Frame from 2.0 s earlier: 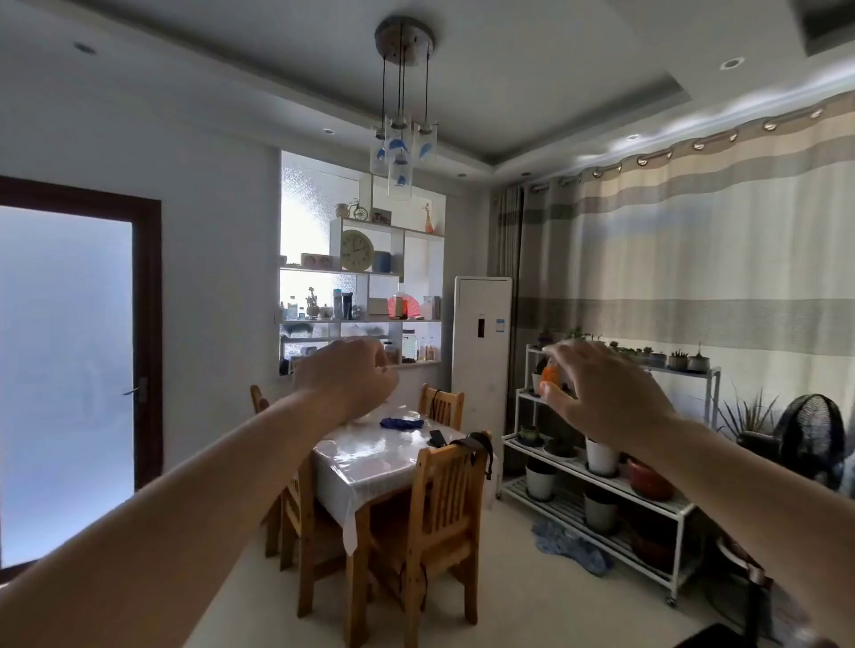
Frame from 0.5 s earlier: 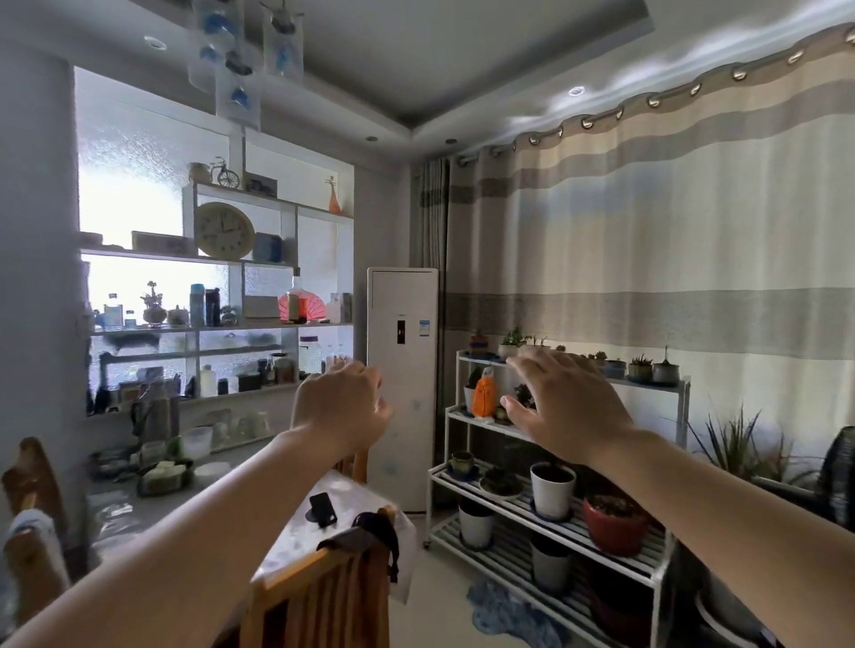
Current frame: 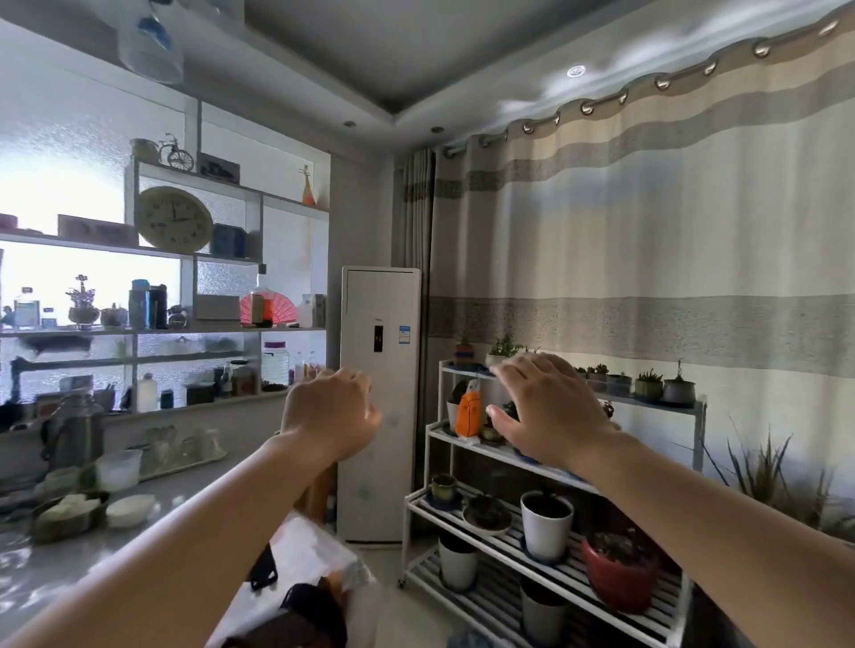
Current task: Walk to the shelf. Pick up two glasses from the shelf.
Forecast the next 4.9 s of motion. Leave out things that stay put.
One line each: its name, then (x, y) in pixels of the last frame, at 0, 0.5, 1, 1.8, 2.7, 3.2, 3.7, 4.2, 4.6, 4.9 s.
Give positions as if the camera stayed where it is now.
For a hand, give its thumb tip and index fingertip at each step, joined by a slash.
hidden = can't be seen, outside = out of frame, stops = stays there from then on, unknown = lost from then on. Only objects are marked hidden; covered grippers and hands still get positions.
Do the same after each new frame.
left hand: (374, 399)/(363, 391) (382, 358)/(372, 353) (393, 350)/(385, 345) (370, 329)/(365, 323) (327, 328)/(323, 324) (305, 329)/(299, 324) (265, 325)/(259, 322) (231, 324)/(224, 320) (199, 322)/(191, 319) (180, 316)/(171, 314)
right hand: (484, 404)/(490, 363) (451, 355)/(456, 333) (443, 345)/(444, 328) (403, 334)/(404, 322) (352, 330)/(351, 322) (331, 330)/(328, 324) (292, 325)/(288, 317) (248, 325)/(243, 318) (215, 322)/(209, 316) (198, 319)/(191, 313)

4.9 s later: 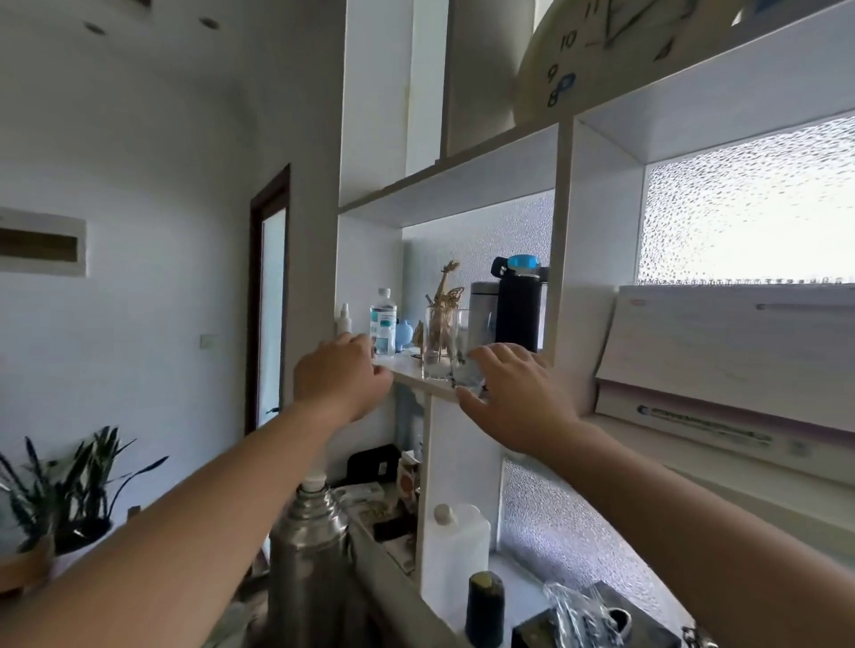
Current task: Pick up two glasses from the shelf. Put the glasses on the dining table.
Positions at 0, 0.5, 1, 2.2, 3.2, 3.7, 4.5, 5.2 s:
clear drinking glass: (440, 342) (440, 342) (440, 342) (443, 345) (302, 362) (162, 510) outside outside
clear drinking glass: (472, 346) (472, 346) (472, 346) (481, 351) (370, 361) (252, 480) outside outside
left hand: (379, 361)/(369, 350) (421, 344)/(405, 337) (431, 339)/(411, 323) (446, 347)/(422, 333) (325, 370)/(285, 343) (195, 526)/(154, 477) outside outside
right hand: (456, 385)/(468, 357) (455, 354)/(480, 343) (449, 339)/(487, 341) (443, 348)/(477, 361) (344, 376)/(373, 368) (245, 511)/(253, 463) outside outside

